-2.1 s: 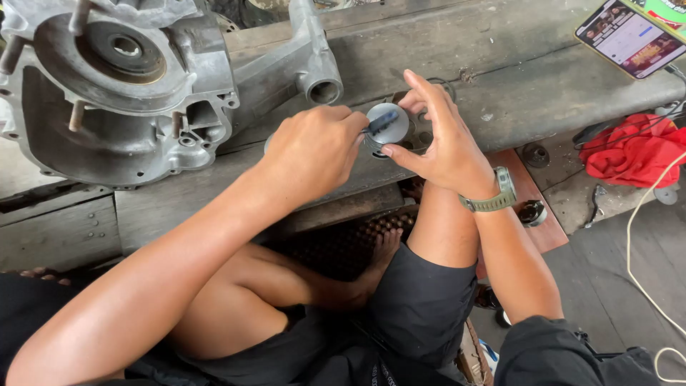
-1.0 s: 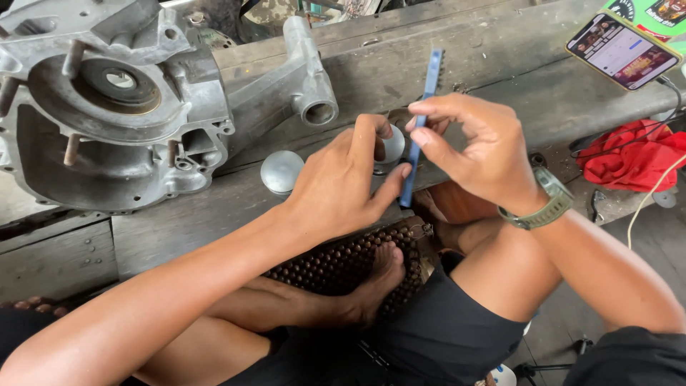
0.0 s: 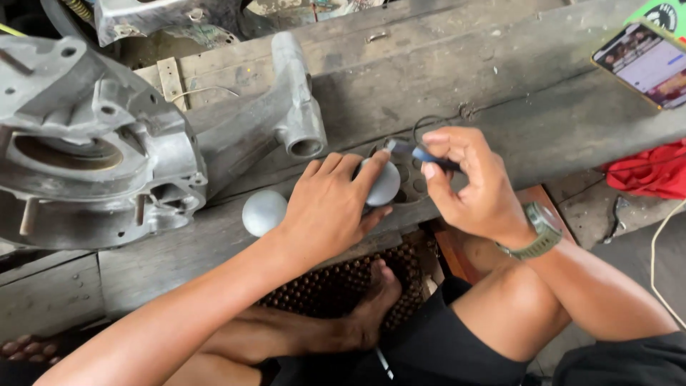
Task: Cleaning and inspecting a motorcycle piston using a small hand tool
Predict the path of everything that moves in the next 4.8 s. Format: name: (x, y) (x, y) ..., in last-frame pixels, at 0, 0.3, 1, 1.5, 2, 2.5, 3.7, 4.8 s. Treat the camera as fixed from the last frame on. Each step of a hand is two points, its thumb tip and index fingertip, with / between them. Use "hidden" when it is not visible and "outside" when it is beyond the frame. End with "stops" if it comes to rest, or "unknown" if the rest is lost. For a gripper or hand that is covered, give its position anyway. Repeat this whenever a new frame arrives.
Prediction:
small blue-handled brush: (431, 159) (438, 146) (450, 172) (476, 185) (436, 208) (430, 220) (435, 212) (616, 101)
silver metal piston: (381, 186) (379, 170) (395, 173) (416, 193) (387, 229) stops
left hand: (381, 213)/(382, 155) (379, 195)/(378, 141) (402, 201)/(397, 138) (436, 216)/(407, 149) (405, 248)/(384, 193) (404, 246)/(381, 196) (400, 245)/(376, 195) (398, 245)/(380, 197)
right hand: (430, 162)/(428, 134) (433, 146)/(432, 132) (439, 170)/(434, 161) (463, 184)/(459, 175) (426, 210)/(420, 205) (415, 225)/(408, 218) (424, 224)/(403, 214) (614, 106)/(630, 67)

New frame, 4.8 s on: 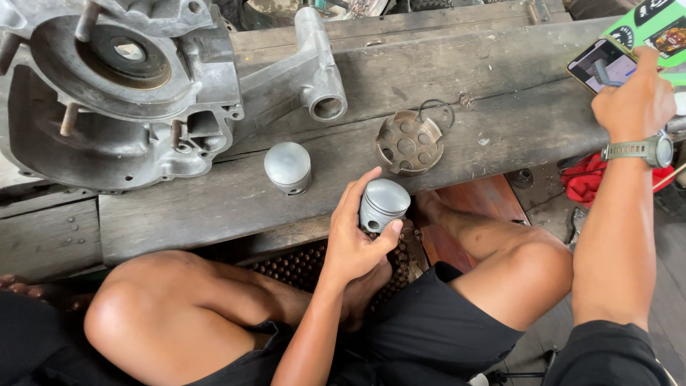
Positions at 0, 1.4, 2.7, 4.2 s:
small blue-handled brush: (620, 87) (493, 133) (425, 169) (407, 185)
silver metal piston: (383, 207) (381, 207) (365, 207) (352, 206)
left hand: (396, 223)/(380, 171) (397, 222)/(377, 172) (386, 227)/(351, 168) (373, 225)/(344, 169)
right hand: (617, 92)/(639, 52) (477, 143)/(490, 111) (406, 181)/(397, 175) (393, 202)/(380, 199)

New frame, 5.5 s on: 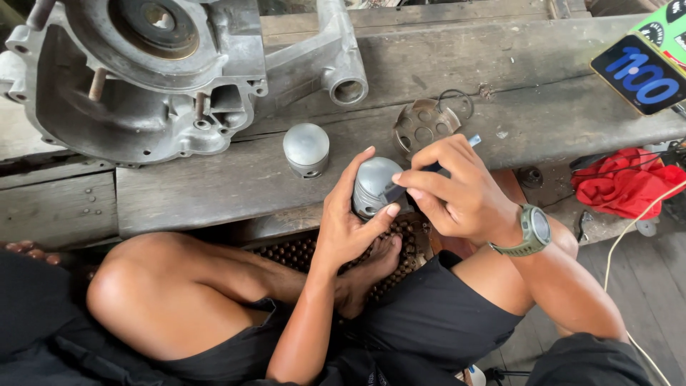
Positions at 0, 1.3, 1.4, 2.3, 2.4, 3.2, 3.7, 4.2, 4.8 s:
small blue-handled brush: (432, 167) (426, 161) (427, 163) (440, 157) (443, 153) (442, 153) (440, 152) (436, 159) (433, 158)
left hand: (396, 207)/(370, 151) (387, 201)/(363, 150) (385, 199)/(361, 149) (379, 205)/(362, 148) (379, 205)/(364, 149) stops
right hand: (414, 186)/(399, 182) (406, 171)/(385, 163) (409, 170)/(384, 163) (421, 168)/(393, 161) (419, 165)/(396, 156) (412, 166)/(393, 157) (420, 163)/(397, 159) (415, 170)/(393, 168) (421, 167)/(389, 169)

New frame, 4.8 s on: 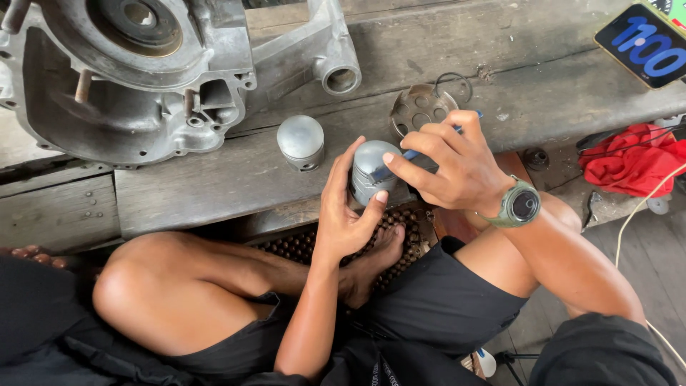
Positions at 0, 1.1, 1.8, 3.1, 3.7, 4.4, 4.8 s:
small blue-handled brush: (428, 145) (418, 144) (413, 152) (416, 150) (460, 115) (426, 132) (414, 151)
silver metal piston: (374, 173) (370, 178) (361, 181) (329, 184) (320, 176) (342, 179) (346, 179)
left hand: (381, 193)/(359, 140) (380, 200)/(355, 144) (372, 205)/(344, 147) (351, 205)/(308, 154) (336, 198)/(302, 149) (359, 196)/(328, 148) (367, 198)/(329, 151)
right hand: (416, 154)/(384, 158) (410, 149)/(384, 151) (401, 159)/(377, 160) (407, 158)/(386, 156) (446, 125)/(431, 111) (417, 142)/(401, 133) (404, 163)/(386, 155)

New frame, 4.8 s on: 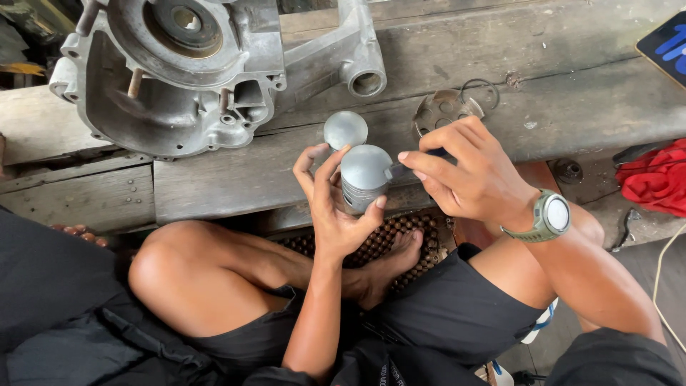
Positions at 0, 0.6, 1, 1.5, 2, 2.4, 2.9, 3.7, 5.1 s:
small blue-handled brush: (433, 153) (429, 164) (428, 159) (426, 168) (424, 171) (426, 167) (425, 167) (418, 174) (455, 114)
left hand: (384, 197)/(349, 150) (378, 199)/(353, 149) (374, 199)/(353, 151) (372, 199)/(353, 152) (371, 201)/(354, 152) (369, 200)/(354, 151) (366, 200)/(355, 151) (354, 202)/(353, 155) (348, 179)/(342, 129)
right hand: (422, 164)/(404, 156) (415, 177)/(397, 171) (418, 173)/(401, 163) (414, 178)/(396, 173) (414, 183)/(394, 177) (413, 177)/(395, 173) (414, 177)/(396, 171) (409, 185)/(387, 181) (442, 121)/(428, 111)

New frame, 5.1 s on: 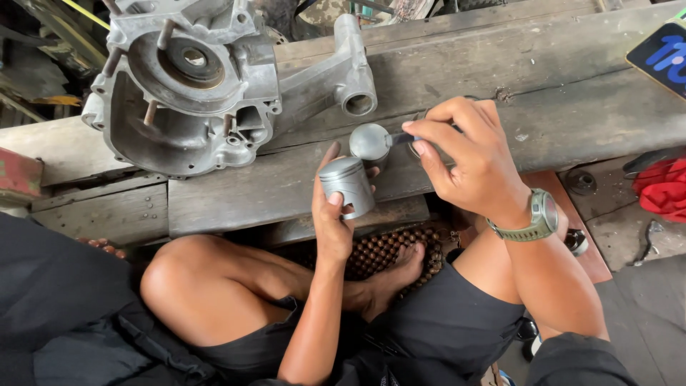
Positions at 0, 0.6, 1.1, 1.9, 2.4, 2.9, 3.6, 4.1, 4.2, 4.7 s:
small blue-handled brush: (434, 131) (389, 127) (361, 145) (358, 150) (359, 152) (353, 160) (354, 162) (360, 156) (367, 147) (362, 155)
silver metal piston: (347, 188) (322, 168) (315, 177) stops
left hand: (339, 193)/(337, 147) (315, 172)/(316, 139) (310, 182)/(309, 149) (308, 185)/(306, 147) stops
right hand: (422, 137)/(409, 128) (365, 140)/(352, 132) (341, 161)/(326, 157) (334, 167)/(323, 165) (335, 169)/(325, 165) (332, 177)/(320, 174) (334, 180)/(319, 177) (341, 171)/(325, 169) (345, 162)/(333, 161) (340, 170)/(322, 169)

